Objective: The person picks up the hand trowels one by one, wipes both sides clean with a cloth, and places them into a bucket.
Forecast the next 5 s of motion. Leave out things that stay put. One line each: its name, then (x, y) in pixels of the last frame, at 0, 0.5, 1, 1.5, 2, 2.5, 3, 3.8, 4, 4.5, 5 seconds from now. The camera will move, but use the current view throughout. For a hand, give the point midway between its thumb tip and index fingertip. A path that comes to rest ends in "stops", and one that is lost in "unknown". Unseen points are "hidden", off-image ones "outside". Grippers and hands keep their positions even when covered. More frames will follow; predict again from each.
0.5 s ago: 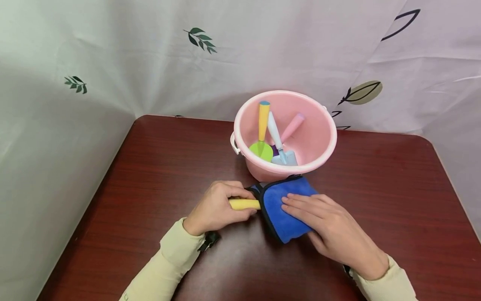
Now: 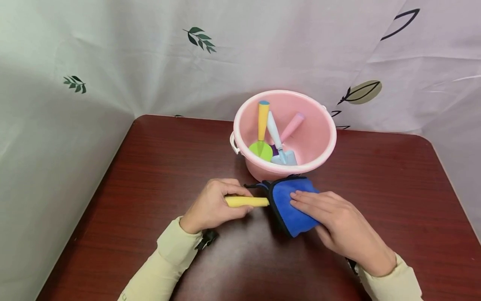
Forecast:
green trowel with yellow handle: (267, 201) (260, 195) (254, 191) (254, 192) (265, 199) (270, 204) (262, 203) (268, 200) (266, 198) (262, 195) (255, 192)
blue cloth with black trim: (295, 206) (302, 202) (314, 200) (328, 193) (314, 198) (303, 204) (293, 207) (300, 204) (303, 203) (307, 202) (309, 201)
left hand: (249, 207) (241, 201) (236, 196) (236, 197) (248, 205) (257, 209) (256, 208) (253, 205) (250, 203) (245, 200) (238, 197)
right hand: (300, 211) (311, 207) (322, 202) (339, 190) (327, 197) (313, 205) (297, 216) (307, 211) (310, 208) (313, 206) (317, 205)

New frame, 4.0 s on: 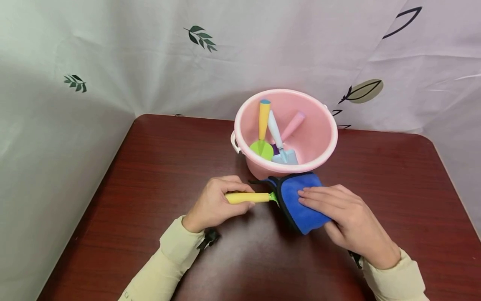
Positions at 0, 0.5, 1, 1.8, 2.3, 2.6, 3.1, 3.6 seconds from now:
green trowel with yellow handle: (268, 197) (263, 194) (256, 192) (233, 187) (210, 166) (215, 137) (243, 128) (253, 147)
blue cloth with black trim: (304, 202) (309, 201) (311, 200) (313, 199) (318, 203) (338, 201) (370, 186) (373, 191)
left hand: (252, 202) (246, 199) (239, 196) (213, 191) (186, 170) (192, 141) (226, 123) (239, 127)
right hand: (311, 208) (315, 205) (318, 204) (323, 202) (329, 200) (349, 196) (377, 174) (368, 172)

